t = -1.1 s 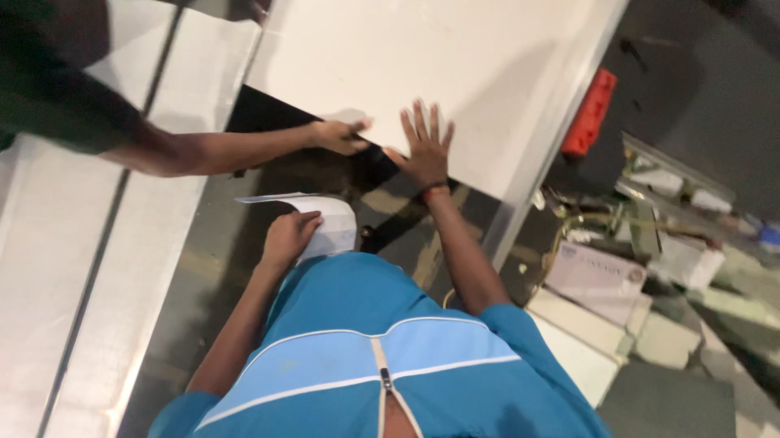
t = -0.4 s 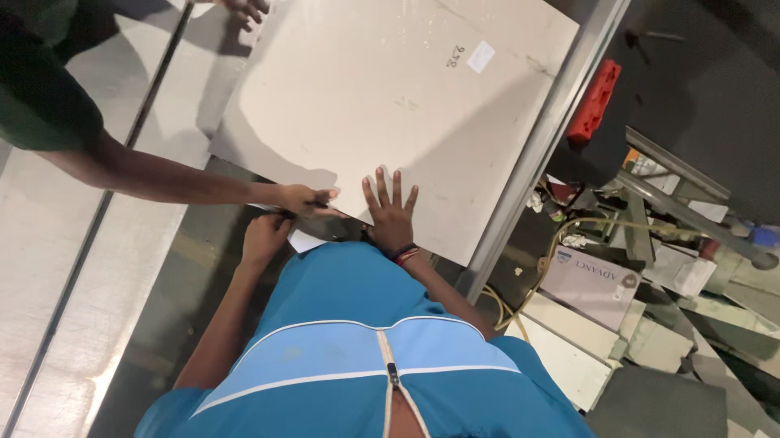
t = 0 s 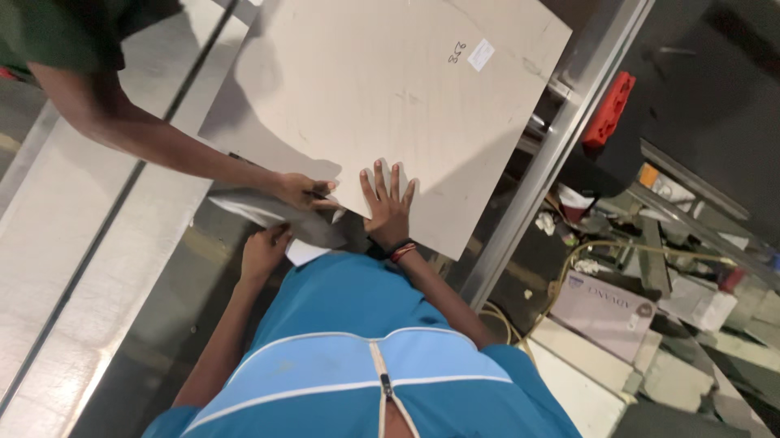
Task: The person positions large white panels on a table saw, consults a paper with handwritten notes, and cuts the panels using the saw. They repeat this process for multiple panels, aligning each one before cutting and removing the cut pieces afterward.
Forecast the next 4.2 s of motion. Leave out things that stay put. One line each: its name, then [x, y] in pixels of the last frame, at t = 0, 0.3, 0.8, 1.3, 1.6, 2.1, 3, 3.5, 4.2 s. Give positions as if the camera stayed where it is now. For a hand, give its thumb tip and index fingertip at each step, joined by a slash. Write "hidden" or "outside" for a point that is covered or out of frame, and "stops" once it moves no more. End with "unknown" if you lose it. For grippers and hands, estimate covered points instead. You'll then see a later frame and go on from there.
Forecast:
large white panel: [390, 97] [387, 92] [395, 93] [395, 92] [394, 92] [350, 73] [353, 92] stops
paper with handwritten notes: [292, 229] [283, 246] [257, 260] [242, 272] [248, 273] [245, 261] [245, 248] [259, 236] hidden
aluminium saw rip fence: [563, 134] [563, 134] [563, 134] [563, 134] [563, 134] [563, 134] [561, 145] [539, 190] [507, 213]
left hand: [290, 235]/[287, 227] [275, 245]/[272, 240] [253, 261]/[249, 260] [242, 268]/[238, 268] [247, 264]/[242, 264] [247, 266]/[244, 266] [251, 250]/[247, 251] [270, 227]/[267, 227] [327, 147]/[324, 151]
right hand: [369, 216]/[364, 172] [365, 211]/[357, 168] [366, 205]/[357, 167] [362, 204]/[355, 162] [366, 206]/[355, 163] [335, 176]/[313, 137] [511, 199]/[555, 191] [509, 203]/[543, 207] [621, 206]/[598, 213]

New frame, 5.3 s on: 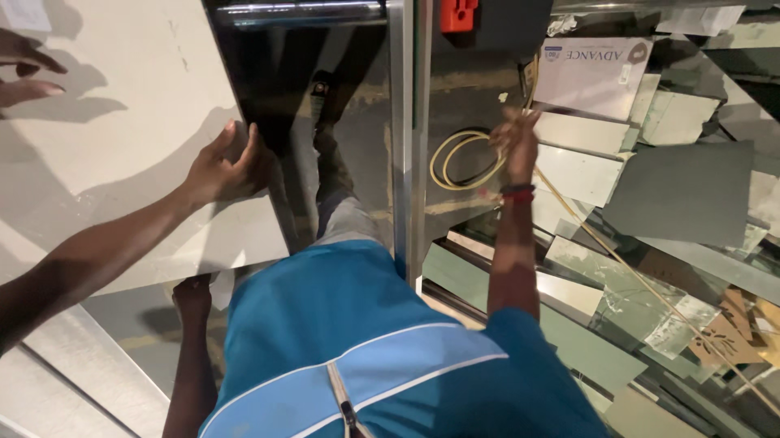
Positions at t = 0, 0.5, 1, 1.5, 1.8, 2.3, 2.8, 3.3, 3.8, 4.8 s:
aluminium saw rip fence: [409, 109] [409, 109] [415, 81] [417, 79] [417, 77] [416, 81] [411, 40] stops
left hand: [206, 266]/[205, 267] [217, 184]/[229, 181] [221, 143]/[244, 146] stops
right hand: [534, 113]/[501, 111] [475, 132]/[444, 135] [481, 119]/[447, 126] [473, 125]/[452, 125] [488, 115]/[453, 121] [452, 134]/[428, 140] [486, 105]/[466, 119] [330, 168]/[334, 169] [336, 165]/[342, 170] [335, 155]/[344, 161]

